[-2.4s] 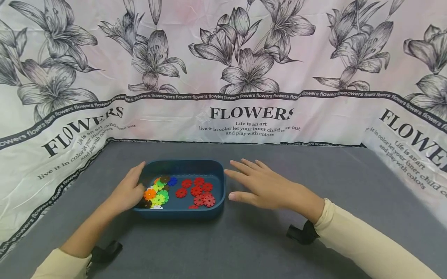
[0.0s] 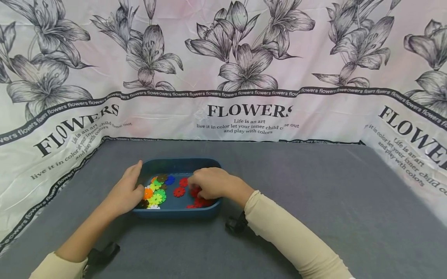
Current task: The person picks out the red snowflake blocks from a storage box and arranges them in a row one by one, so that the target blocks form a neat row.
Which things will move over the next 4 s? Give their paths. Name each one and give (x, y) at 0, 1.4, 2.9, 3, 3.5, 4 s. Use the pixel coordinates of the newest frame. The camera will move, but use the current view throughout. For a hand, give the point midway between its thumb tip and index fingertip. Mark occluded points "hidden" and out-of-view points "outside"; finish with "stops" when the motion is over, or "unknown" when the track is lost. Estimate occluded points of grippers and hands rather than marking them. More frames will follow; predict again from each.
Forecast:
red snowflake block: hidden hidden (223, 166) (228, 166) (234, 170) (234, 177)
right hand: (200, 194) (201, 187) (224, 164) (229, 162) (239, 168) (239, 172)

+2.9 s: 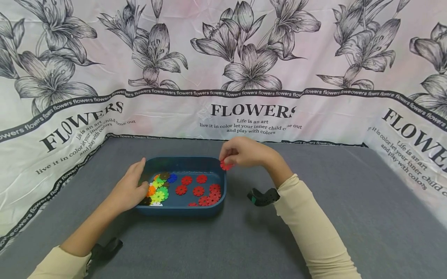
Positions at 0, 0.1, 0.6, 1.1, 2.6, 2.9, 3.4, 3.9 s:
red snowflake block: (226, 165) (231, 165) (237, 170) (236, 176) stops
right hand: (227, 163) (233, 162) (242, 167) (242, 171) (204, 199) (195, 198) (209, 203) (214, 200)

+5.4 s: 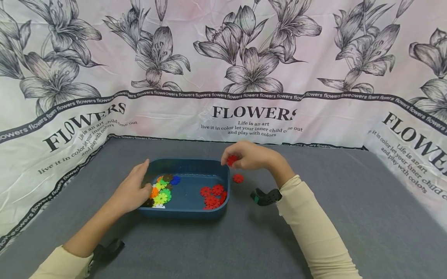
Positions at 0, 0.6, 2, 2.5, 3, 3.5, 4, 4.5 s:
red snowflake block: (232, 160) (248, 170) (249, 180) stops
right hand: (232, 166) (250, 168) (252, 177) (244, 160) (200, 194) (210, 202) (213, 205) (205, 196)

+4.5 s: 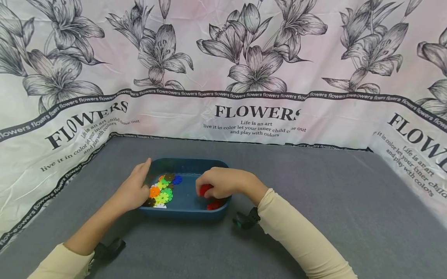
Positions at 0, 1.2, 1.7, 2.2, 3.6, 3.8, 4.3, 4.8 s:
red snowflake block: (205, 190) (204, 182) (219, 168) (240, 161) (262, 181) stops
right hand: (207, 196) (215, 187) (227, 168) (245, 159) (265, 181) (264, 181) (236, 169) (200, 210)

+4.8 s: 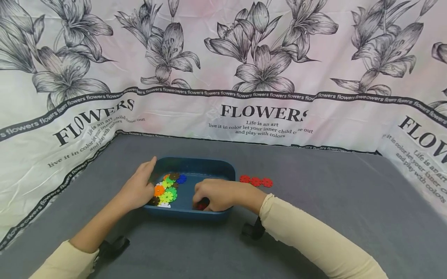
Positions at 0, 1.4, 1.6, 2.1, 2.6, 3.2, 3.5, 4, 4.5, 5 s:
red snowflake block: hidden hidden hidden (220, 188) (222, 183) (228, 176) (243, 170) (266, 173) (279, 182) (279, 183)
right hand: (205, 210) (219, 196) (221, 195) (220, 187) (225, 182) (234, 176) (245, 168) (267, 171) (281, 178) (280, 183)

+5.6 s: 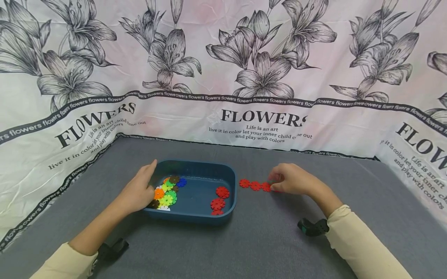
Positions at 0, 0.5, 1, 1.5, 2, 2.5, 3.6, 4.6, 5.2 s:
red snowflake block: hidden hidden hidden hidden (210, 216) (205, 200) (207, 175) (221, 166) (238, 168)
right hand: (272, 184) (219, 189) (209, 211) (213, 219) (216, 222) (208, 207) (208, 176) (227, 164) (243, 166)

